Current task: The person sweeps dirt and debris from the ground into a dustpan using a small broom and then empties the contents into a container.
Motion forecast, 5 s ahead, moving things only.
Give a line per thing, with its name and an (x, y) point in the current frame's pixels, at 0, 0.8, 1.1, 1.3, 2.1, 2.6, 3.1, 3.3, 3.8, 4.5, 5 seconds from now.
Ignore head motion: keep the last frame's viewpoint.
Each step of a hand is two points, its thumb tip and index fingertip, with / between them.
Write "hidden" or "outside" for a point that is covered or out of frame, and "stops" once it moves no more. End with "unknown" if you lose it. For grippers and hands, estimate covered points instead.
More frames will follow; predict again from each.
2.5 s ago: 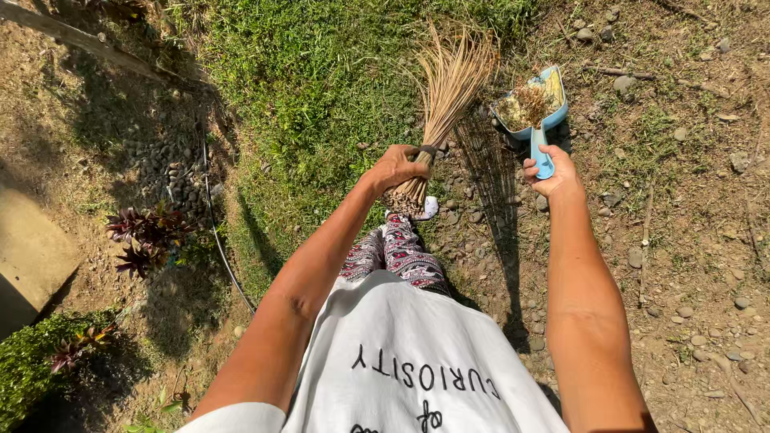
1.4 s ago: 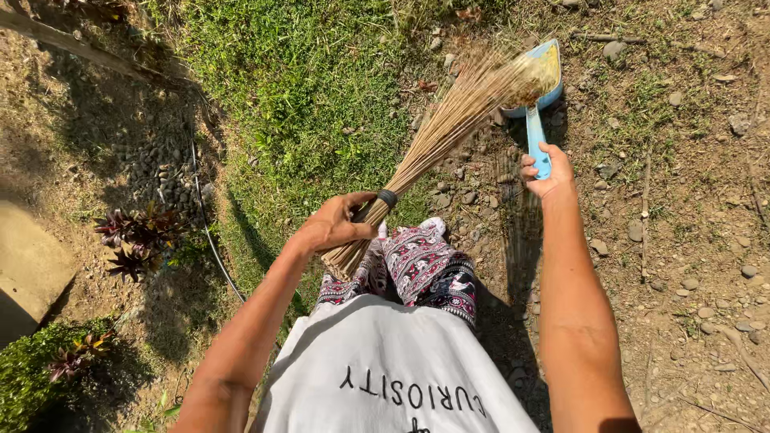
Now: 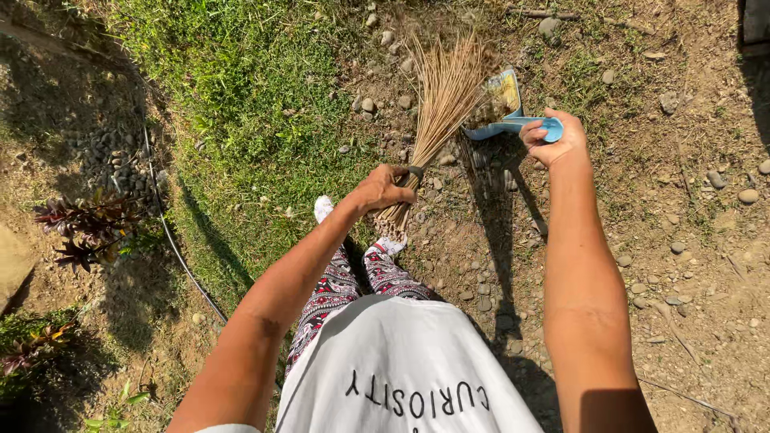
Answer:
straw stick broom: (433, 130) (533, 107) outside outside outside outside (505, 71) (445, 61) (441, 126) (564, 109) (641, 44)
blue long-handled dustpan: (499, 112) (666, 26) outside outside outside outside outside outside (679, 133) (563, 193) (563, 200)
left hand: (406, 199)/(408, 177) (409, 251)/(420, 193) (546, 139)/(631, 14) (740, 9)/outside (742, 24)/outside outside (408, 136)/(431, 92) (396, 144)/(393, 105) (403, 218)/(392, 166) (486, 131)/(508, 115) (542, 53)/(585, 37)
right hand: (546, 110)/(534, 121) (680, 172)/(641, 150) outside outside outside outside outside (754, 214)/outside (580, 262)/(586, 246) (552, 253)/(546, 249) (566, 251)/(561, 249)

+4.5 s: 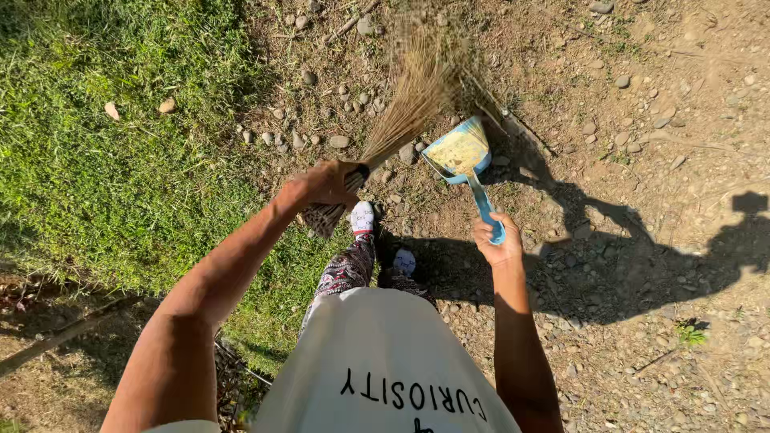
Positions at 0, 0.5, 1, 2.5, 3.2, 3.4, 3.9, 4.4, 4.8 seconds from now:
straw stick broom: (392, 132) (389, 64) (392, 140) (423, 259) (415, 267) (415, 329) (464, 273) (404, 282) (426, 353)
blue long-handled dustpan: (464, 162) (468, 169) (470, 169) (478, 222) (472, 252) (478, 254) (486, 271) (478, 281) (477, 279)
left hand: (352, 199)/(362, 167) (330, 136)/(351, 93) (296, 184)/(331, 144) (376, 301)/(389, 277) (387, 300)/(396, 286) (348, 373)/(373, 332) (438, 308)/(433, 290) (377, 333)/(376, 311) (391, 391)/(402, 365)
right hand: (493, 214)/(489, 213) (501, 206)/(498, 204) (508, 192)/(492, 198) (505, 233)/(494, 239) (508, 268)/(491, 270) (513, 276)/(500, 277) (519, 286)/(508, 289) (501, 302)/(492, 301) (499, 291)/(491, 294)

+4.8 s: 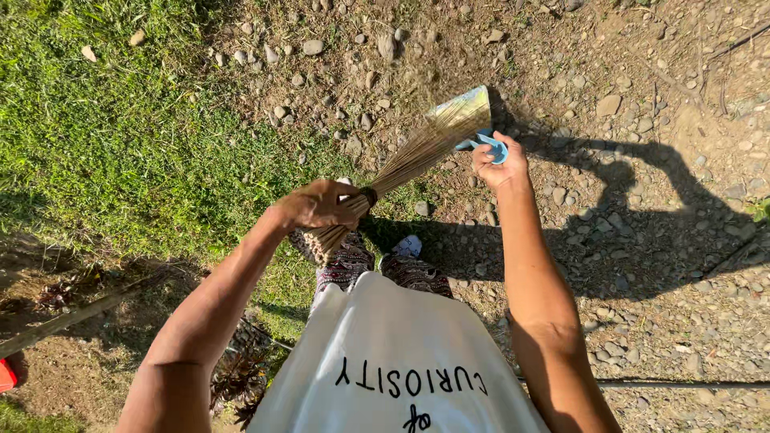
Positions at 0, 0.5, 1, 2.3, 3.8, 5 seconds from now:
straw stick broom: (399, 170) (384, 131) (289, 165) (220, 86) (224, 1) outside
blue long-handled dustpan: (468, 124) (450, 133) (427, 135) (292, 46) outside hidden
left hand: (361, 218)/(375, 195) (389, 187)/(385, 180) (264, 265)/(261, 222) (229, 146)/(236, 130) (263, 26)/(266, 35) outside
right hand: (497, 131)/(489, 141) (485, 139)/(481, 148) (472, 154)/(454, 155) (328, 39)/(324, 54) outside unknown

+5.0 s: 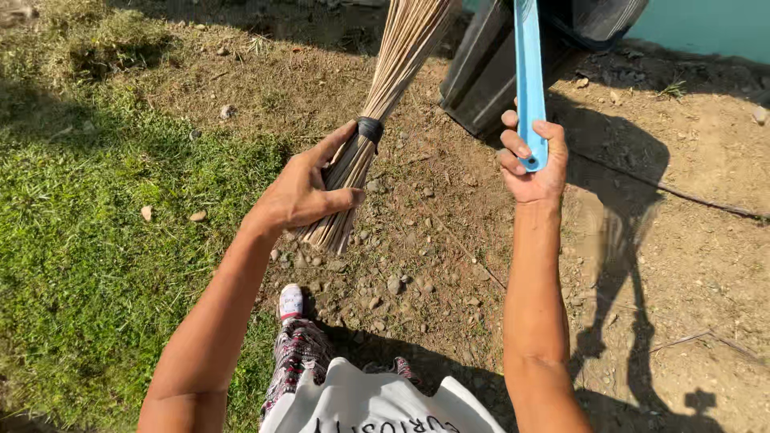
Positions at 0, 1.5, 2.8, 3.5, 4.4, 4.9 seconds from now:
straw stick broom: (380, 102) (96, 245) (103, 248) (72, 194) (169, 171) (153, 87)
blue long-handled dustpan: (529, 72) (292, 155) (251, 164) (238, 148) (318, 159) (317, 151)
left hand: (359, 201)/(350, 124) (121, 293)/(103, 282) (90, 283)/(100, 270) (68, 213)/(81, 209) (126, 211)/(143, 194) (125, 99)/(143, 97)
right hand: (541, 127)/(520, 106) (329, 246)/(332, 238) (291, 216)/(295, 218) (280, 199)/(284, 201) (331, 224)/(331, 225) (307, 215)/(304, 217)

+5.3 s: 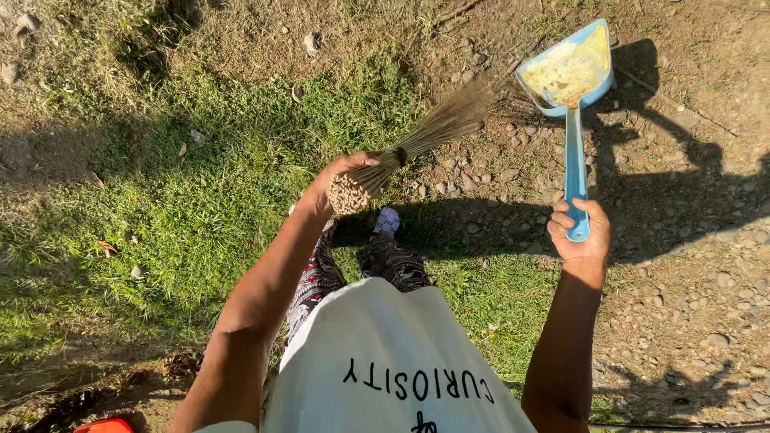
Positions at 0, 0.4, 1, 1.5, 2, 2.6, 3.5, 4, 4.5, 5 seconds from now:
straw stick broom: (415, 143) (321, 60) (320, 26) (360, 60) outside outside outside outside outside outside
blue long-handled dustpan: (570, 90) (590, 104) (570, 85) (503, 89) (520, 106) (558, 69) (498, 46) outside outside outside
left hand: (372, 160)/(385, 161) (298, 108)/(302, 90) (278, 52)/(296, 58) (310, 78)/(329, 91) (159, 3)/outside outside outside outside outside outside
right hand: (580, 203)/(568, 198) (575, 223)/(570, 213) (532, 213)/(527, 202) (463, 220)/(464, 217) (471, 215)/(471, 214) (517, 189)/(513, 192) (443, 181)/(442, 183) (329, 90)/(335, 96) (238, 62)/(249, 76) (220, 72)/(227, 79)

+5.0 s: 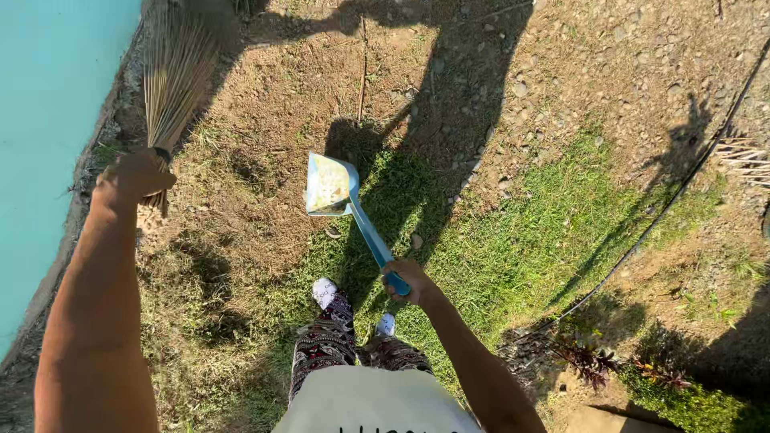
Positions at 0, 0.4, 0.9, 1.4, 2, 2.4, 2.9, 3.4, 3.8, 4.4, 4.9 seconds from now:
straw stick broom: (168, 106) (153, 237) (170, 302) (209, 290) (156, 246) (190, 362) (226, 335) (204, 405) (263, 337) (246, 297) (266, 418)
blue long-handled dustpan: (338, 194) (339, 207) (314, 230) (310, 252) (290, 252) (300, 276) (315, 291) (321, 296) (334, 304) (337, 325) (350, 341)
left hand: (167, 181)/(153, 172) (110, 324)/(103, 283) (163, 376)/(150, 348) (226, 344)/(210, 320) (165, 299)/(158, 271) outside/(158, 407) (240, 391)/(229, 364) outside (250, 407)/(252, 376) (216, 359)/(221, 311) outside
right hand: (386, 268)/(386, 267) (385, 277)/(389, 276) (370, 288)/(372, 284) (363, 296)/(364, 293) (342, 287)/(340, 287) (345, 317)/(341, 318) (345, 308)/(338, 310) (364, 336)/(353, 337) (364, 339)/(354, 340) (368, 386)/(356, 382) (369, 388)/(358, 391)

